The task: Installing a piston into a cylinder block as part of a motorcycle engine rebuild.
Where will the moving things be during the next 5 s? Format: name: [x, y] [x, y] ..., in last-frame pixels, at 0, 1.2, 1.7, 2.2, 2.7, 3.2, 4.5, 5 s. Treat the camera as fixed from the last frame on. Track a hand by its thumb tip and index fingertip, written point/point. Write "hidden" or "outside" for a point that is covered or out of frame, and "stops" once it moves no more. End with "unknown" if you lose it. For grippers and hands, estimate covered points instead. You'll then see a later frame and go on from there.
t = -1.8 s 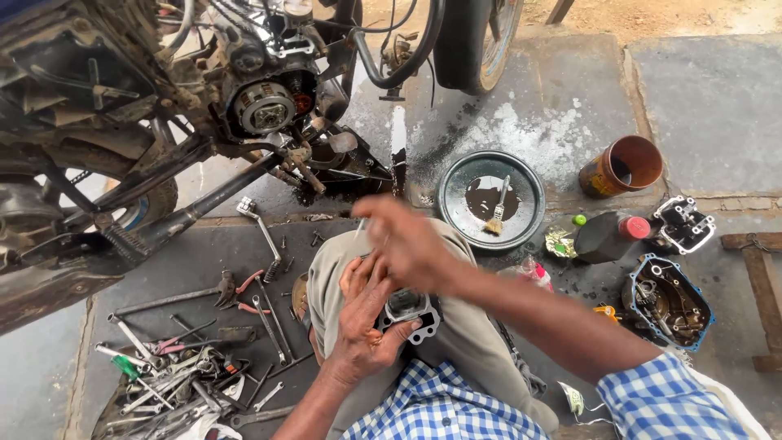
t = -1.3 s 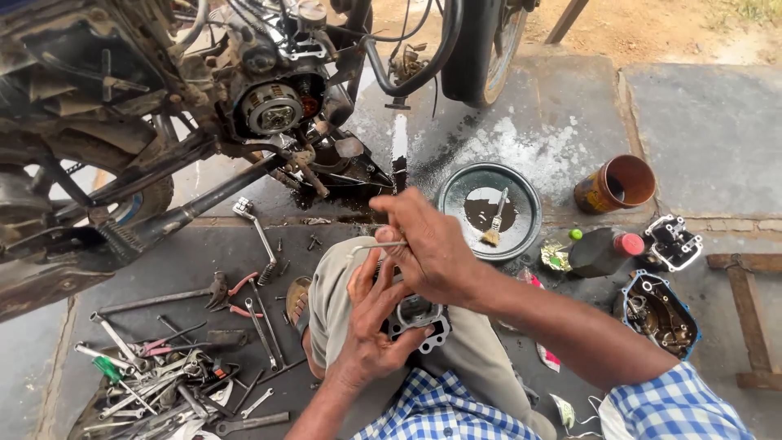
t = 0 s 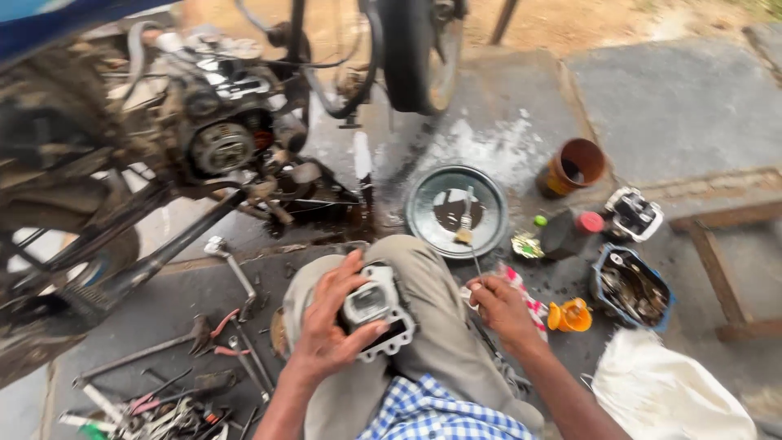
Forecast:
thin metal pick tool: [477, 265] [507, 287] [514, 302] [514, 302] hidden hidden hidden hidden
small clear plastic bag with green label: [539, 357] [539, 357] [526, 341] [523, 284] [461, 324] [376, 285] [291, 259] [309, 253]
right hand: [475, 290]/[469, 292] [490, 338]/[488, 331] [539, 337]/[546, 327] [551, 270]/[549, 272] [474, 318]/[484, 312] [374, 276]/[367, 272] [303, 379]/[272, 348] [327, 347]/[307, 321]

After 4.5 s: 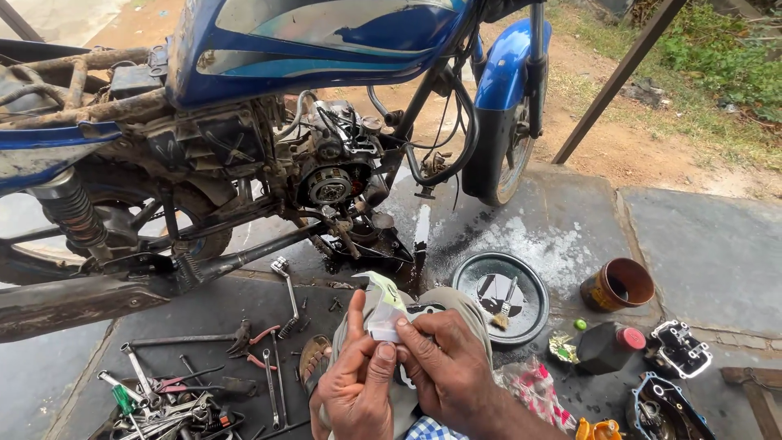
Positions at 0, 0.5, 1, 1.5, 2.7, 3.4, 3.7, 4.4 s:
small clear plastic bag with green label: [384, 307] [395, 307] [397, 309] [401, 304] [422, 292] [431, 301] stops
left hand: [388, 346]/[394, 342] [391, 343]/[397, 328] [397, 343]/[404, 333] [405, 340]/[409, 330] [423, 319]/[422, 318] [418, 309]/[415, 291] [418, 309]/[415, 294] [424, 310]/[422, 299]
right hand: [400, 353]/[397, 320] [412, 347]/[405, 327] [414, 345]/[407, 328] [416, 339]/[412, 327] [442, 302]/[444, 284] [456, 312]/[474, 305] [457, 320]/[454, 308] [449, 327]/[438, 306]

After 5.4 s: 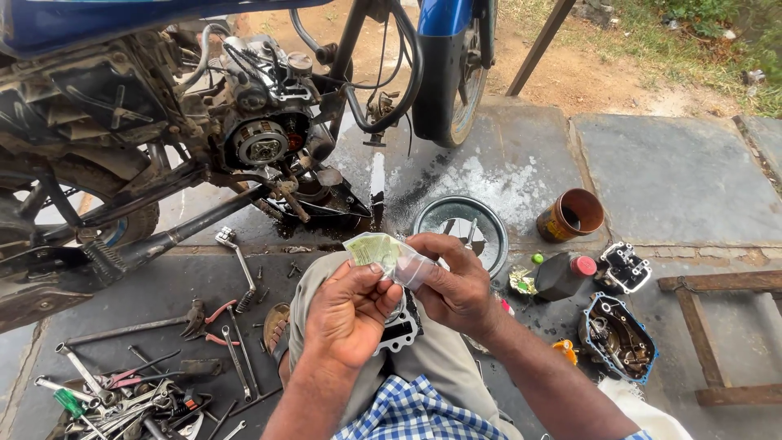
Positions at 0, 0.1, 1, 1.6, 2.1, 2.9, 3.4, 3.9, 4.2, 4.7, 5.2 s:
small clear plastic bag with green label: [389, 258] [391, 260] [387, 257] [374, 257] [362, 263] [373, 258] [375, 257] [387, 263] [379, 255] stops
left hand: [374, 267]/[376, 260] [375, 268]/[375, 262] [377, 268]/[379, 259] [363, 267]/[364, 254] [353, 274]/[359, 258] [368, 272]/[377, 262] [371, 265]/[376, 259] [378, 276]/[374, 273] [373, 272]/[371, 265] stops
right hand: [406, 277]/[403, 265] [405, 279]/[404, 265] [407, 282]/[409, 269] [406, 272]/[394, 259] [404, 278]/[369, 266] [397, 277]/[386, 269] [396, 279]/[387, 272] [411, 276]/[407, 269] [403, 264]/[410, 267] [411, 268]/[414, 270] [424, 266]/[430, 264]

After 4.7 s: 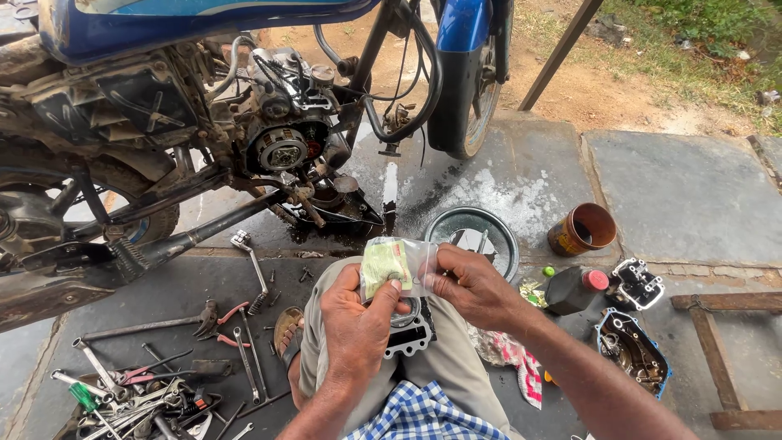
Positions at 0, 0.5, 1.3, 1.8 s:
small clear plastic bag with green label: [397, 266] [397, 266] [406, 294] [418, 314]
left hand: [395, 281]/[392, 274] [393, 280]/[392, 273] [402, 304]/[402, 288] [397, 335]/[401, 316]
right hand: [425, 278]/[428, 279] [439, 276]/[444, 274] [468, 279]/[440, 292] [459, 312]/[455, 311]

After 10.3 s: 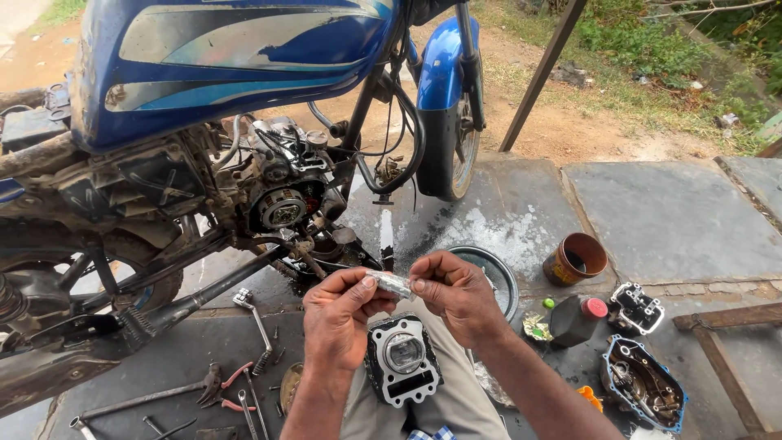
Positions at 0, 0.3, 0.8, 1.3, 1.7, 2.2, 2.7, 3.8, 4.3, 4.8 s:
small plastic-wrapped piston pin: [391, 284] [390, 275] [390, 280] [398, 284] [402, 285] [409, 288] [404, 291] [402, 293] [408, 277] [407, 271]
left hand: [370, 280]/[376, 273] [394, 288]/[384, 264] [393, 298]/[366, 250] [403, 295]/[399, 279] [403, 298]/[398, 275] [401, 298]/[404, 279] [396, 293]/[397, 287] [399, 287]/[405, 289] [395, 279]/[404, 274] [404, 272]/[413, 267]
right hand: [418, 285]/[416, 273] [414, 285]/[419, 279] [398, 279]/[399, 276] [407, 288]/[406, 280] [413, 284]/[409, 287] [417, 290]/[414, 289] [408, 300]/[409, 291] [412, 295]/[411, 291] [418, 277]/[419, 276] [418, 284]/[425, 286]

